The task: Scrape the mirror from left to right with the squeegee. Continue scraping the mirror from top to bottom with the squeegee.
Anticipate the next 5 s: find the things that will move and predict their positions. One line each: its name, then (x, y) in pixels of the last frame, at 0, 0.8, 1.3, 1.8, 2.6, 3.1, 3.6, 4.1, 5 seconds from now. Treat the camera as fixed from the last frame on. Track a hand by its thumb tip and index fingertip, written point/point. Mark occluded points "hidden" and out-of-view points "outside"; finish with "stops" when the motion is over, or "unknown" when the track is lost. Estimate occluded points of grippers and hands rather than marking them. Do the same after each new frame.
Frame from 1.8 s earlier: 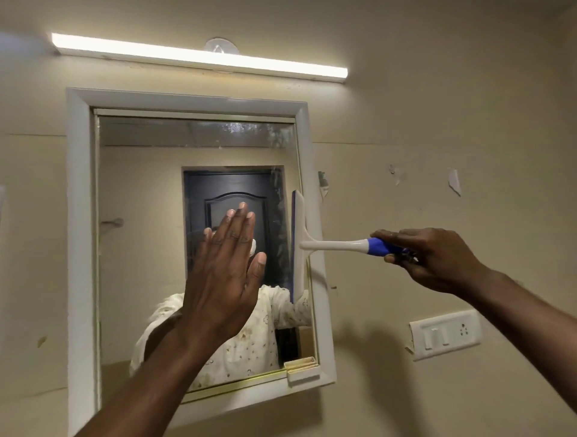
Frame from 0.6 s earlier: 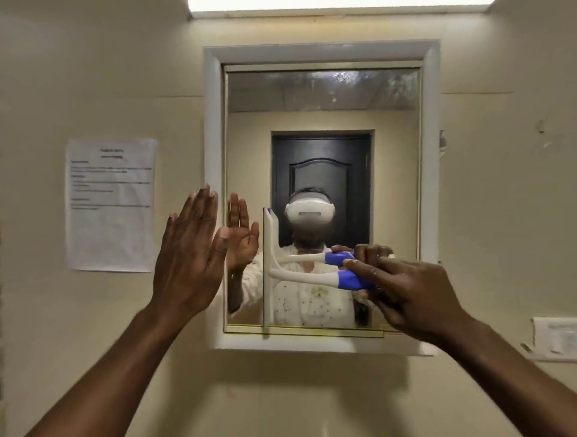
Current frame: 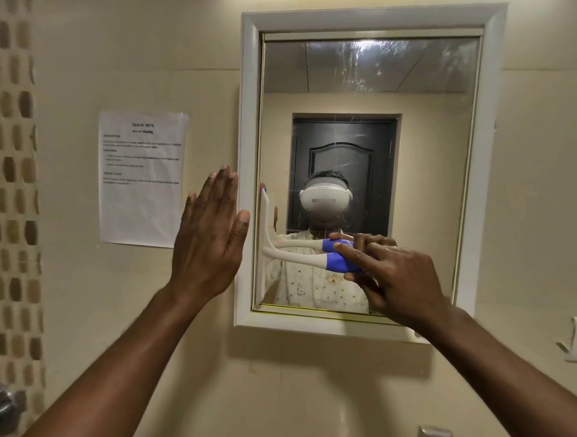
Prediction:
white and blue squeegee: (307, 259) (348, 263) (433, 272) (480, 274) (536, 273) (543, 276) (540, 277) (556, 270) (496, 107)
left hand: (244, 212)/(234, 171) (289, 221)/(282, 179) (337, 226)/(330, 186) (376, 231)/(363, 188) (424, 237)/(411, 192) (464, 251)/(457, 203) (434, 245)/(421, 198) (407, 231)/(396, 183) (388, 183)/(375, 133)
right hand: (343, 280)/(336, 240) (395, 280)/(384, 249) (499, 290)/(475, 261) (559, 290)/(531, 265) outside outside outside outside (494, 171)/(508, 157)

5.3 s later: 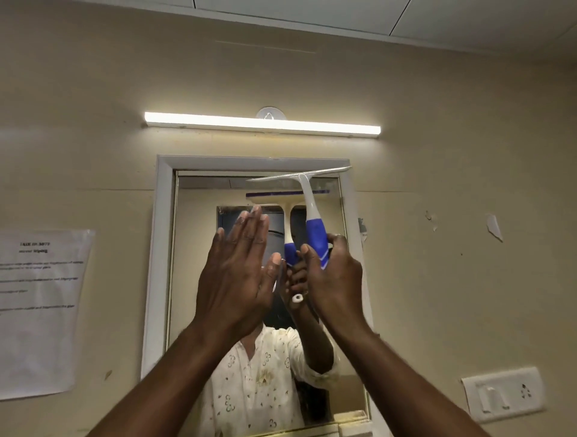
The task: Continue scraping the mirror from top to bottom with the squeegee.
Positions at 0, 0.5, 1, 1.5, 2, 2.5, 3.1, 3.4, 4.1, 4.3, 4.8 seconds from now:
white and blue squeegee: (311, 206) (299, 205) (304, 213) (309, 272) (327, 430) outside (301, 413) (259, 257) (248, 220) (246, 252) (251, 409)
left hand: (274, 258)/(261, 213) (267, 255)/(253, 214) (266, 264)/(254, 223) (254, 290)/(242, 247) (233, 353)/(222, 308) (237, 407)/(227, 356) (223, 375)/(214, 328) (216, 302)/(203, 258) (199, 270)/(185, 229) (207, 286)/(193, 245) (191, 350)/(174, 307)
right hand: (302, 245)/(320, 231) (288, 238)/(312, 211) (293, 245)/(320, 217) (300, 318)/(327, 284) outside outside outside/(316, 436) (253, 297)/(277, 265) (238, 252)/(265, 225) (233, 290)/(263, 259) outside/(260, 427)

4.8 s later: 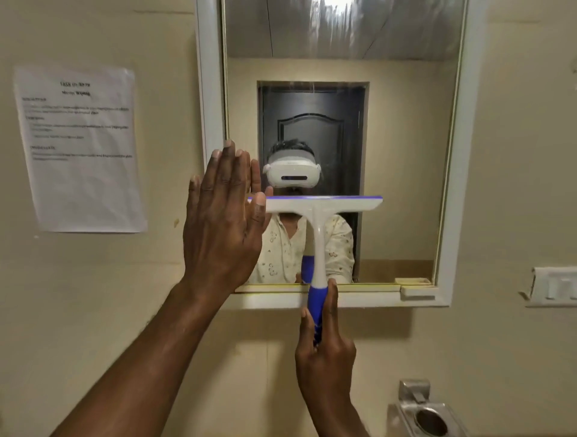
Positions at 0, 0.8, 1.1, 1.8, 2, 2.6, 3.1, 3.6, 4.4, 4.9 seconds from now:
white and blue squeegee: (319, 261) (315, 350) (292, 198) (296, 24) (298, 22) (298, 196) (299, 324) (299, 345) (296, 354) (301, 362)
left hand: (260, 195)/(238, 146) (234, 263)/(220, 217) (215, 174)/(192, 118) (187, 107)/(167, 53) (195, 111)/(176, 57) (197, 163)/(180, 112) (213, 227)/(199, 182) (222, 287)/(211, 241) (225, 327)/(213, 279) (233, 350)/(220, 292)
right hand: (296, 311)/(328, 277) (293, 400)/(316, 359) (273, 253)/(309, 212) (280, 81)/(320, 42) (282, 78)/(324, 35) (279, 250)/(312, 214) (279, 381)/(302, 348) (285, 409)/(309, 374) (278, 420)/(316, 376) outside/(306, 400)

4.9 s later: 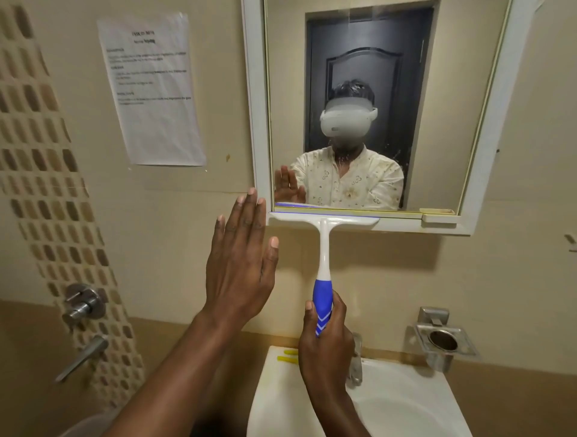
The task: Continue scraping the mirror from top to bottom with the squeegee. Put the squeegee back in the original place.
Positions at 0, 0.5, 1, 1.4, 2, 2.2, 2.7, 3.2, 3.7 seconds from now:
white and blue squeegee: (324, 261) (322, 248) (322, 199) (252, 182) (130, 209) (115, 234) (119, 299) (142, 365) (159, 424)
left hand: (270, 238)/(261, 198) (290, 253)/(281, 219) (323, 239)/(317, 226) (255, 223)/(252, 215) (135, 243)/(134, 240) (114, 262)/(116, 261) (93, 327)/(107, 316) (107, 421)/(109, 417) outside
right hand: (306, 306)/(326, 289) (298, 304)/(321, 280) (294, 259)/(322, 232) (239, 246)/(260, 216) (121, 259)/(143, 245) (103, 276)/(126, 272) (95, 337)/(121, 337) (120, 393)/(133, 397) outside

